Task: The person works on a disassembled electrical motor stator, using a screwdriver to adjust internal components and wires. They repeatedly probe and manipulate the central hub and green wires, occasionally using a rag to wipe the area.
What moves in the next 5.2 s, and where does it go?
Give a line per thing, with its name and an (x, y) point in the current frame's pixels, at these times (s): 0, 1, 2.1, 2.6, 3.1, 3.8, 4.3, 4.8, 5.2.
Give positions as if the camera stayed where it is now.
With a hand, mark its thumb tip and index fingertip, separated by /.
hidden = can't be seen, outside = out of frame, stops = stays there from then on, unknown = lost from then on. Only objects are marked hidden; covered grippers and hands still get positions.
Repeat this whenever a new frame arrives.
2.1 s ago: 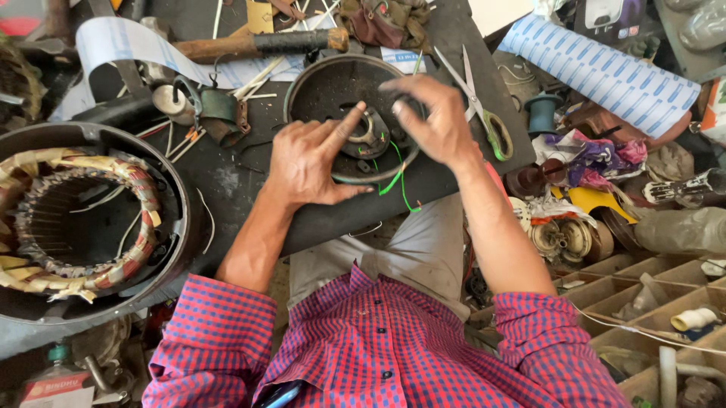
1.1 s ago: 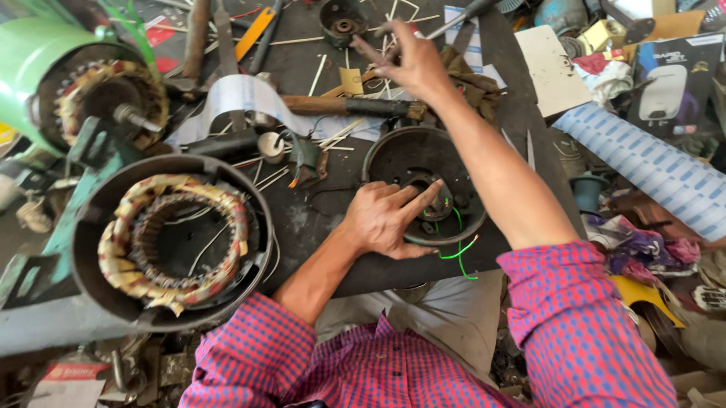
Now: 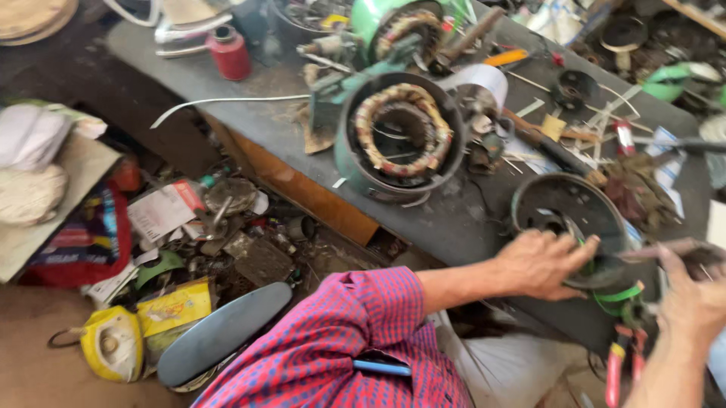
round motor end cover with green wires: (569, 230) (577, 246) (586, 245) (585, 248) (581, 248) (559, 232) stops
folded piece of sandpaper: (667, 249) (660, 292) (624, 279) (680, 297) (659, 294) (636, 253) (630, 238) (610, 237) (616, 234)
left hand: (580, 299)/(598, 237) (586, 269)/(626, 270) (589, 267)/(674, 259) (606, 224)/(663, 211) (609, 227)/(655, 183) (578, 233)/(643, 221) (578, 227)/(642, 222) (578, 224)/(637, 217) (579, 223)/(637, 215)
right hand: (656, 256)/(677, 255) (652, 300)/(656, 287) (620, 285)/(623, 278) (656, 294)/(690, 288) (617, 297)/(686, 281) (625, 257)/(639, 243) (600, 260)/(612, 251) (599, 253)/(612, 247) (609, 245)/(622, 244)

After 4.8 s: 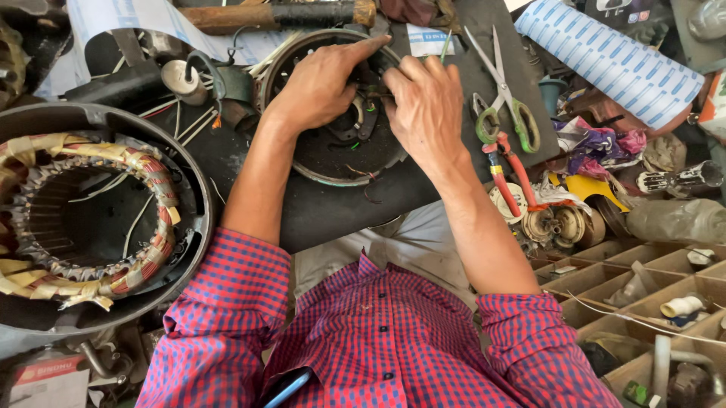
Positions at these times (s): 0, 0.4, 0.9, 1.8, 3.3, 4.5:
folded piece of sandpaper: (380, 82) (382, 79) (417, 68) (391, 91) (379, 106) (370, 112)
left hand: (349, 87)/(383, 35) (350, 85)/(381, 32) (357, 84)/(381, 30) (351, 84)/(387, 22) (351, 74)/(376, 20) (352, 71)/(365, 21)
right hand: (388, 101)/(391, 89) (387, 90)/(394, 81) (420, 69)/(429, 55) (387, 82)/(387, 69) (378, 71)/(379, 66) (371, 85)/(377, 80)

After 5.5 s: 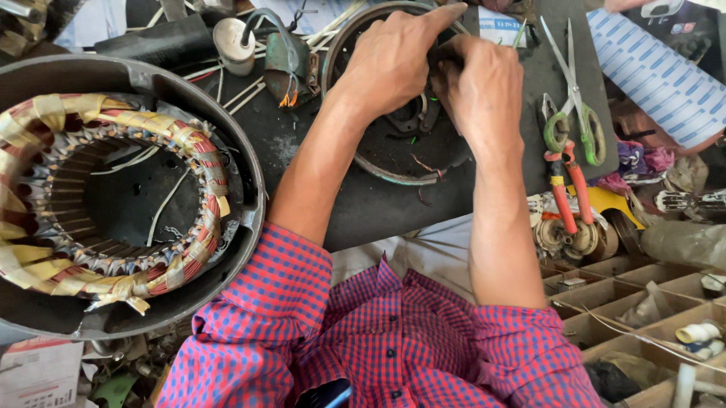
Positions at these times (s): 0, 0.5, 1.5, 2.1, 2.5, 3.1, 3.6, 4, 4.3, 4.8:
round motor end cover with green wires: (406, 96) (408, 94) (409, 104) (391, 92) (392, 90) (398, 90) (399, 84) stops
folded piece of sandpaper: (442, 77) (453, 79) (450, 94) (441, 94) (439, 89) (441, 90) (444, 76) stops
left hand: (428, 57)/(458, 2) (429, 64)/(462, 8) (428, 72)/outside (425, 69)/outside (427, 69)/outside (421, 64)/outside (428, 62)/outside (430, 56)/outside (427, 56)/outside (424, 56)/outside
right hand: (445, 63)/(445, 53) (451, 101)/(460, 57) (446, 99)/(461, 87) (441, 104)/(454, 92) (435, 98)/(446, 86) (443, 100)/(453, 84) (441, 88)/(448, 68) (440, 86)/(452, 70) (439, 80)/(451, 72) (441, 88)/(450, 74)

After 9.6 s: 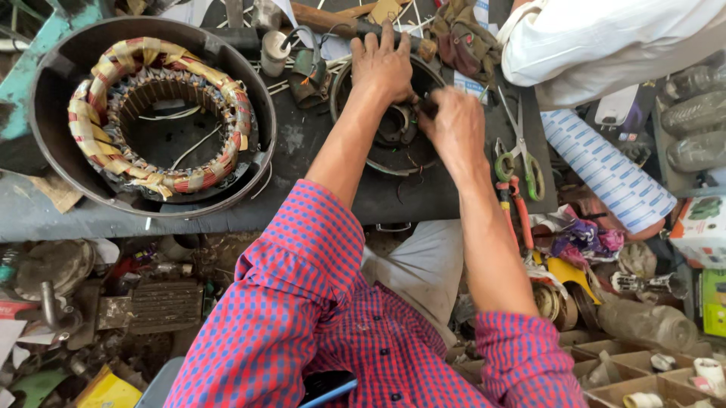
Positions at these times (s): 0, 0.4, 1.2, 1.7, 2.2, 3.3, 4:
round motor end cover with green wires: (391, 116) (393, 115) (390, 119) (381, 126) (381, 130) (416, 144) hidden
folded piece of sandpaper: (428, 107) (431, 108) (480, 158) (510, 212) (526, 218) hidden (400, 241)
left hand: (414, 101)/(403, 30) (413, 99)/(403, 30) (417, 108)/(401, 35) (415, 109)/(396, 45) (413, 111)/(399, 44) (437, 130)/(426, 71) unknown
right hand: (422, 114)/(432, 103) (422, 115)/(433, 106) (472, 165)/(485, 149) (500, 211)/(513, 198) (558, 223)/(537, 187) (443, 219)/(441, 226) (402, 260)/(405, 246)

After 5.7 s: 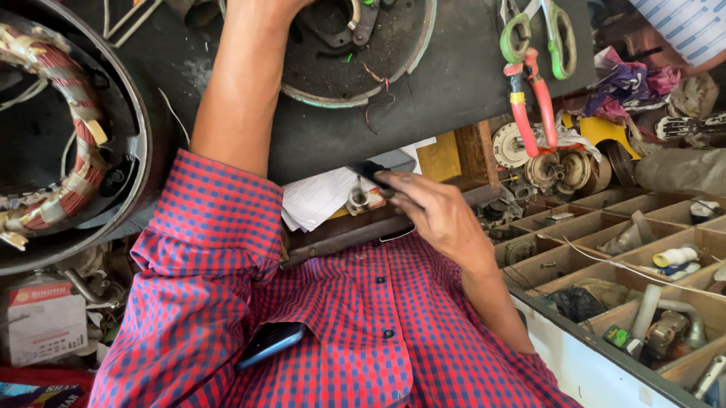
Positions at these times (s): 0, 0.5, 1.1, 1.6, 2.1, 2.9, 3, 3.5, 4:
folded piece of sandpaper: (372, 173) (439, 224) (451, 131) (434, 74) (424, 13) outside outside outside outside
wooden drawer with metal handle: (391, 230) (391, 234) (377, 168) stops
right hand: (396, 203)/(387, 176) (421, 233)/(429, 211) (451, 140)/(429, 111) (441, 70)/(441, 20) (423, 26)/outside outside outside outside outside

